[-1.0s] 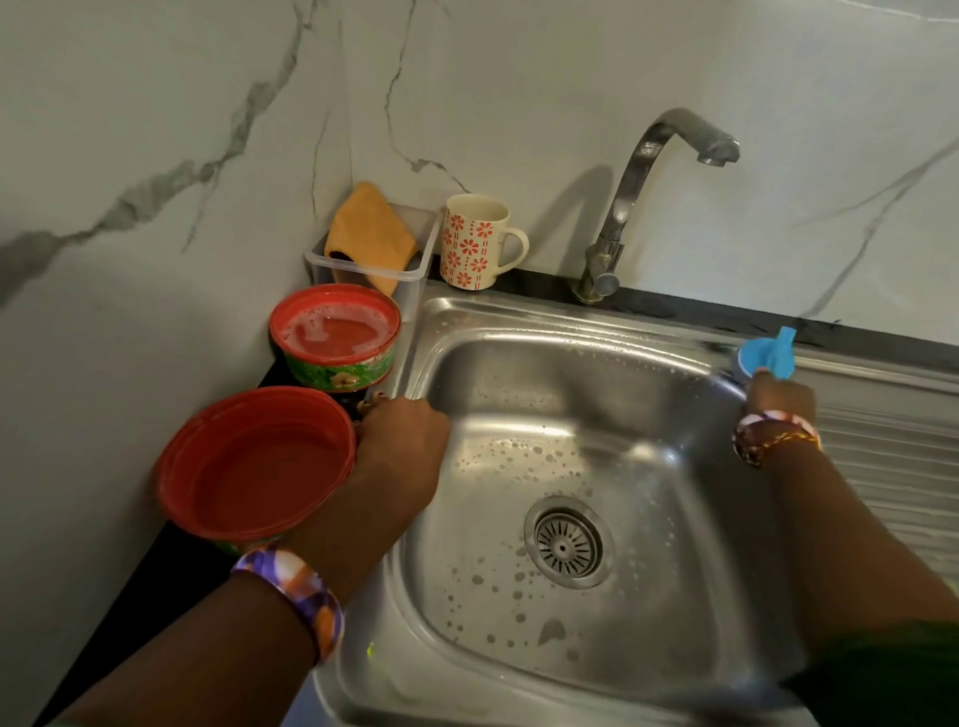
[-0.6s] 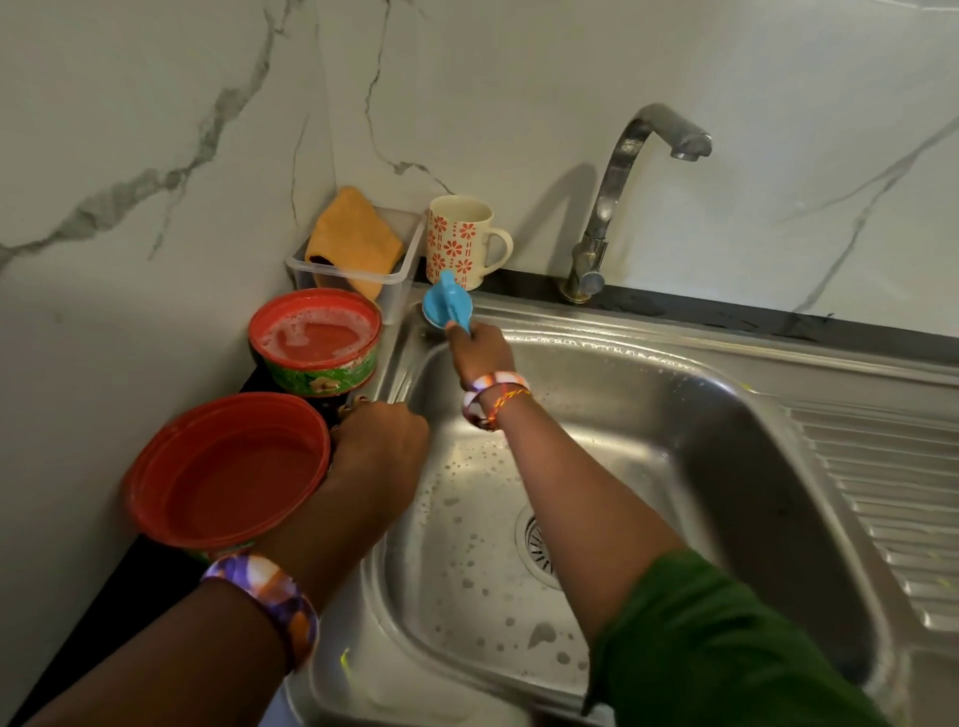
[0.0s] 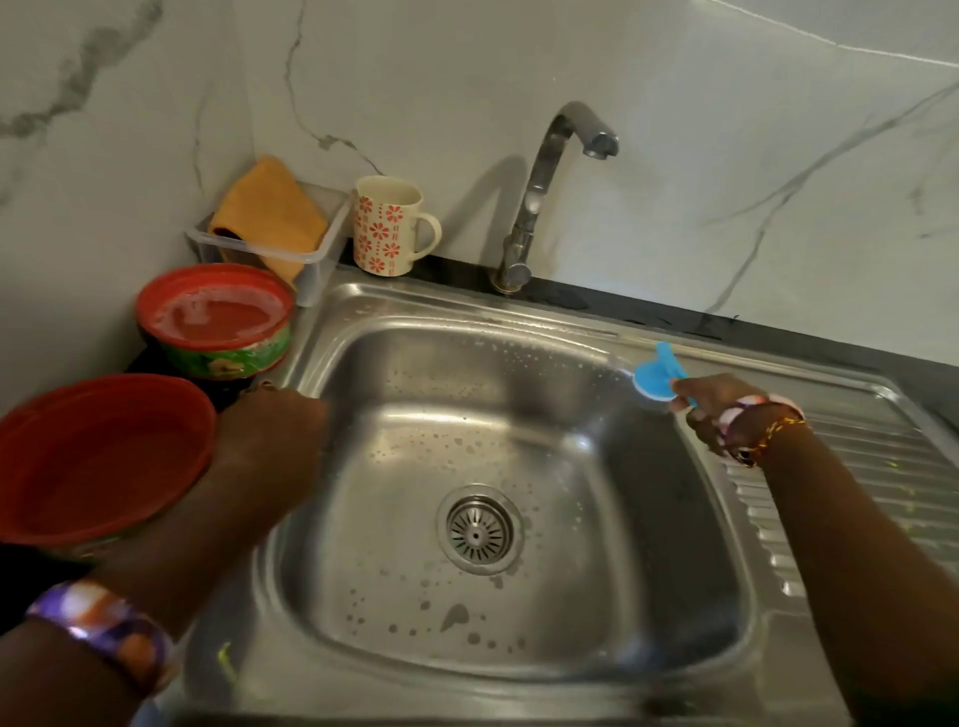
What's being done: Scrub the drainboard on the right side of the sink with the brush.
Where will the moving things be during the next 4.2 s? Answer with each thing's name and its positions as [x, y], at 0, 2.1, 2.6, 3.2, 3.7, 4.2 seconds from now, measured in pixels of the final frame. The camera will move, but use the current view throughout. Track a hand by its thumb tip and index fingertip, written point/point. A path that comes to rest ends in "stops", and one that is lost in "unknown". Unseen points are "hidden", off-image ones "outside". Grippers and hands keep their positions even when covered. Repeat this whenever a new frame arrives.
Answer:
blue scrub brush: [659, 376] [810, 368] [902, 399] [932, 409] [759, 373] [712, 372]
left hand: [315, 431]/[309, 419] [746, 493]/[738, 473] [745, 495]/[738, 469] [740, 501]/[731, 476] [746, 491]/[739, 473] [755, 482]/[746, 471]
right hand: [686, 386]/[681, 412] [754, 373]/[740, 371] [928, 410]/[918, 408] [935, 413]/[937, 412] [817, 384]/[796, 372] [740, 387]/[723, 359]

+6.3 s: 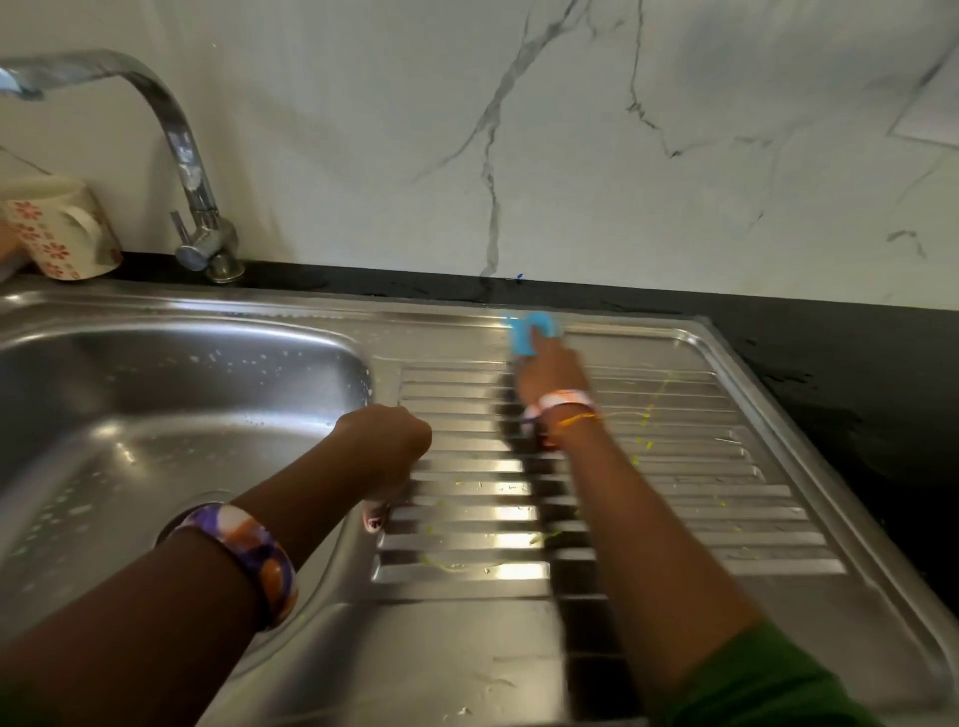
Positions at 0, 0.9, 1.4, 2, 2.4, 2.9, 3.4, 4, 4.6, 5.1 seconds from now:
blue scrub brush: [532, 331] [457, 328] [543, 307] [722, 343] [465, 350] [594, 351] [699, 368] [574, 366] [703, 336] [762, 406]
left hand: [395, 472]/[405, 445] [391, 477]/[400, 451] [396, 458]/[400, 447] [385, 488]/[395, 455] [377, 518]/[390, 461] [381, 483]/[393, 451] [387, 475]/[403, 448] [383, 497]/[397, 450] [403, 495]/[412, 458] [411, 486]/[400, 459]
right hand: [481, 365]/[485, 340] [478, 336]/[474, 333] [518, 323]/[519, 306] [726, 353]/[728, 338] [503, 358]/[495, 345] [610, 362]/[607, 358] [729, 381]/[729, 376] [622, 381]/[615, 372] [704, 344]/[713, 333] [777, 421]/[774, 413]

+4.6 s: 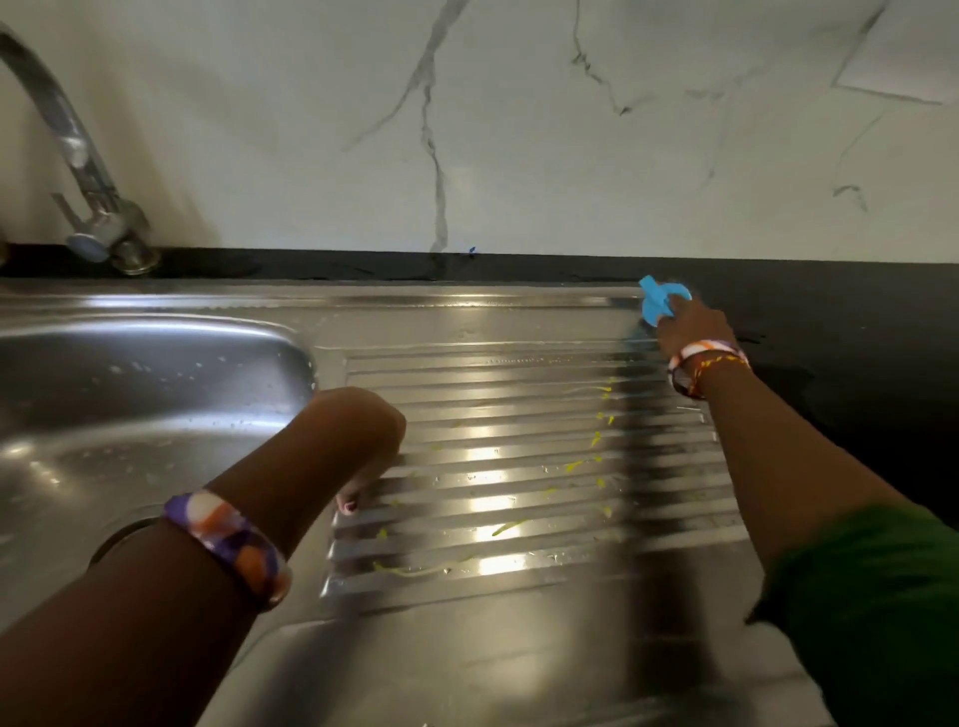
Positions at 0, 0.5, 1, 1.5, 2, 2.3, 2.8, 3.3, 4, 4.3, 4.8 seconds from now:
blue scrub brush: [661, 303] [720, 371] [493, 351] [441, 352] [665, 346] [450, 355] [602, 355] [688, 356] [590, 355] [485, 351] [675, 359]
left hand: [356, 495]/[365, 454] [363, 485]/[351, 457] [337, 555]/[350, 475] [340, 506]/[350, 454] [346, 490]/[358, 448] [341, 546]/[345, 462] [354, 469]/[364, 435] [351, 484]/[349, 450] [346, 533]/[348, 471] [346, 534]/[353, 466] [349, 546]/[353, 464]
right hand: [661, 312]/[670, 299] [734, 385]/[731, 376] [538, 362]/[531, 366] [472, 359]/[472, 355] [660, 349]/[661, 354] [470, 368]/[468, 353] [599, 369]/[595, 359] [714, 361]/[711, 369] [636, 365]/[634, 368] [510, 356]/[512, 352] [699, 372]/[704, 375]

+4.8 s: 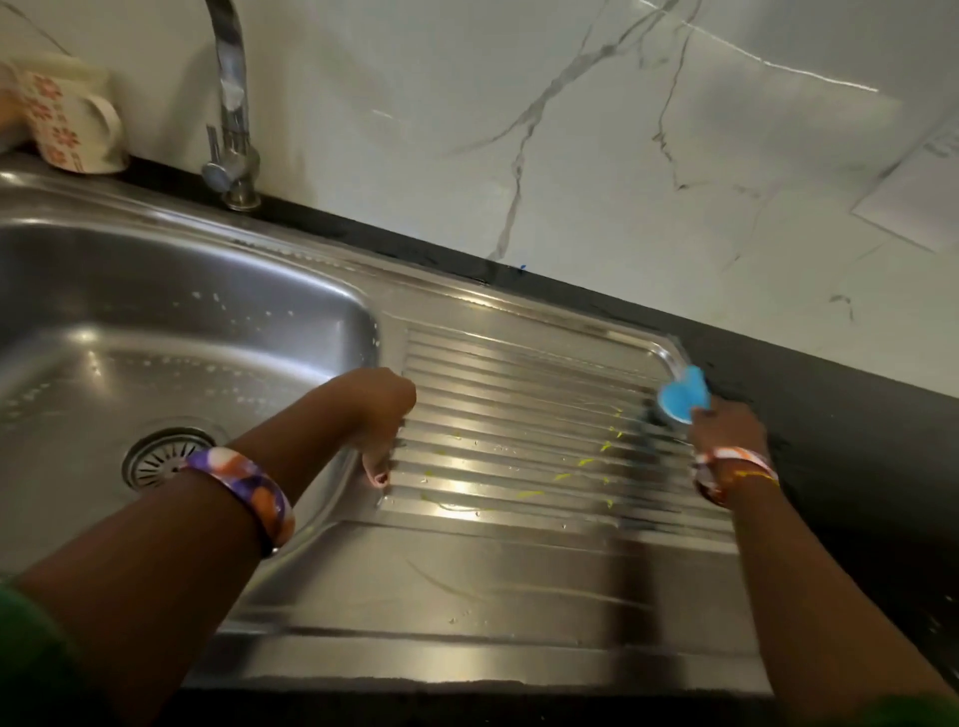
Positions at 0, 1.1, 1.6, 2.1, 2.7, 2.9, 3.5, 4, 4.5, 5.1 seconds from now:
blue scrub brush: [683, 396] [525, 377] [503, 375] [590, 385] [541, 372] [634, 389] [579, 370] [436, 350] [737, 447] [686, 433]
left hand: [394, 479]/[403, 416] [388, 450]/[395, 412] [403, 425]/[408, 399] [391, 460]/[396, 413] [397, 434]/[402, 404] [390, 444]/[396, 408] [390, 470]/[395, 417] [391, 464]/[387, 434] [399, 505]/[388, 459] [410, 502]/[393, 459]
right hand: [703, 409]/[704, 415] [550, 388]/[541, 370] [533, 388]/[527, 369] [613, 393]/[607, 392] [565, 385]/[563, 368] [660, 396]/[659, 390] [604, 380]/[595, 376] [443, 372]/[447, 350] [756, 453]/[761, 453] [705, 446]/[705, 446]

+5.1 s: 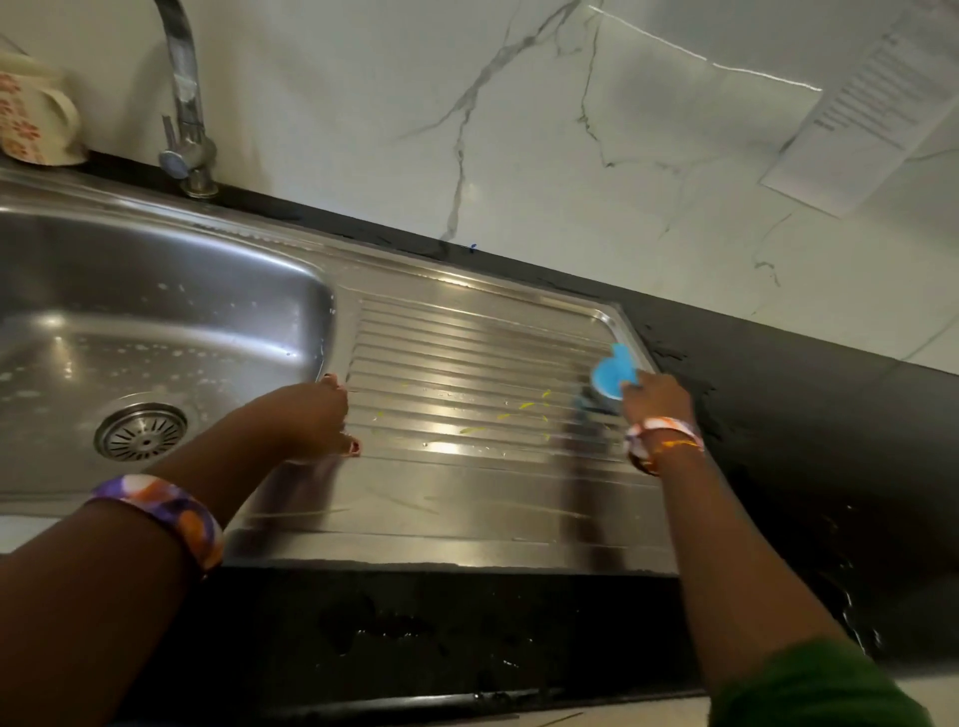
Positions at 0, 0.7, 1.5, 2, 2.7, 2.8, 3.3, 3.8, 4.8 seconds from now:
blue scrub brush: [614, 375] [643, 387] [661, 401] [575, 390] [631, 409] [664, 418] [570, 392] [395, 365] [653, 404]
left hand: [364, 441]/[350, 409] [370, 432]/[351, 408] [368, 431]/[346, 411] [363, 431]/[341, 376] [363, 431]/[343, 376] [364, 430]/[343, 374] [366, 430]/[349, 376] stops
right hand: [629, 383]/[633, 386] [654, 396]/[658, 398] [645, 403]/[648, 404] [596, 406]/[593, 399] [657, 425]/[663, 432] [680, 429]/[688, 436] [613, 409]/[613, 411] [418, 374]/[421, 370] [645, 387]/[653, 386]

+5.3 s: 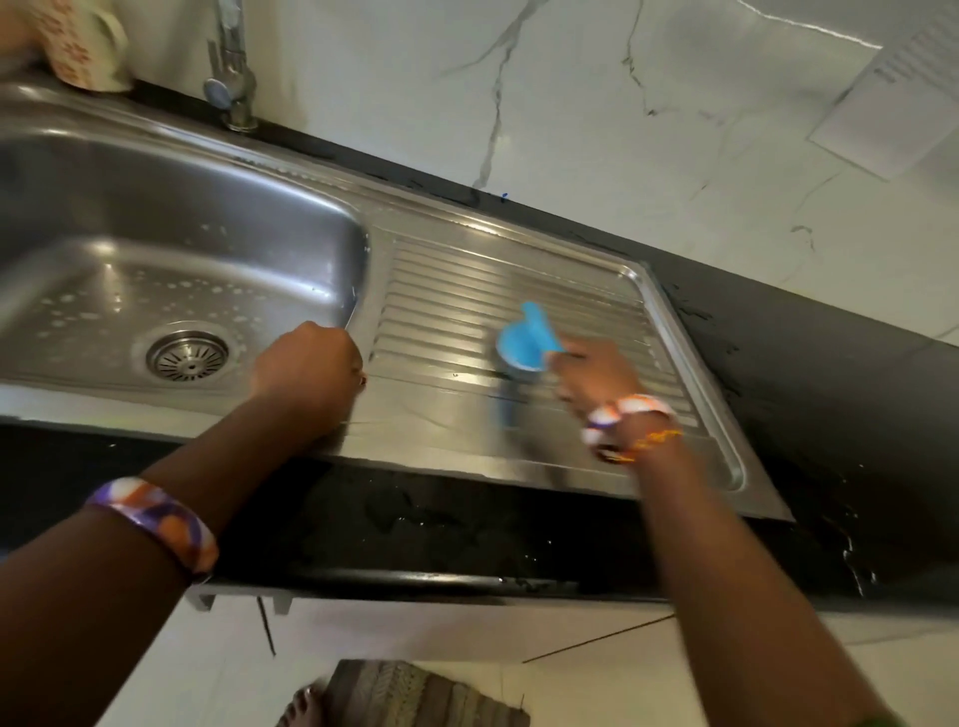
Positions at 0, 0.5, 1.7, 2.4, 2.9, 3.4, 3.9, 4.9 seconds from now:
blue scrub brush: [527, 340] [395, 338] [451, 353] [432, 339] [653, 377] [635, 365] [429, 321] [724, 413]
left hand: [358, 364]/[343, 383] [358, 378]/[347, 375] [379, 386]/[347, 384] [362, 381]/[349, 377] [368, 376]/[355, 373] [363, 378]/[349, 379] [363, 384]/[355, 376] [362, 373]/[347, 370]
right hand: [574, 363]/[565, 353] [449, 359]/[443, 337] [459, 384]/[464, 356] [441, 368]/[440, 340] [672, 394]/[670, 390] [667, 381]/[664, 379] [447, 345]/[439, 326] [740, 433]/[737, 428]

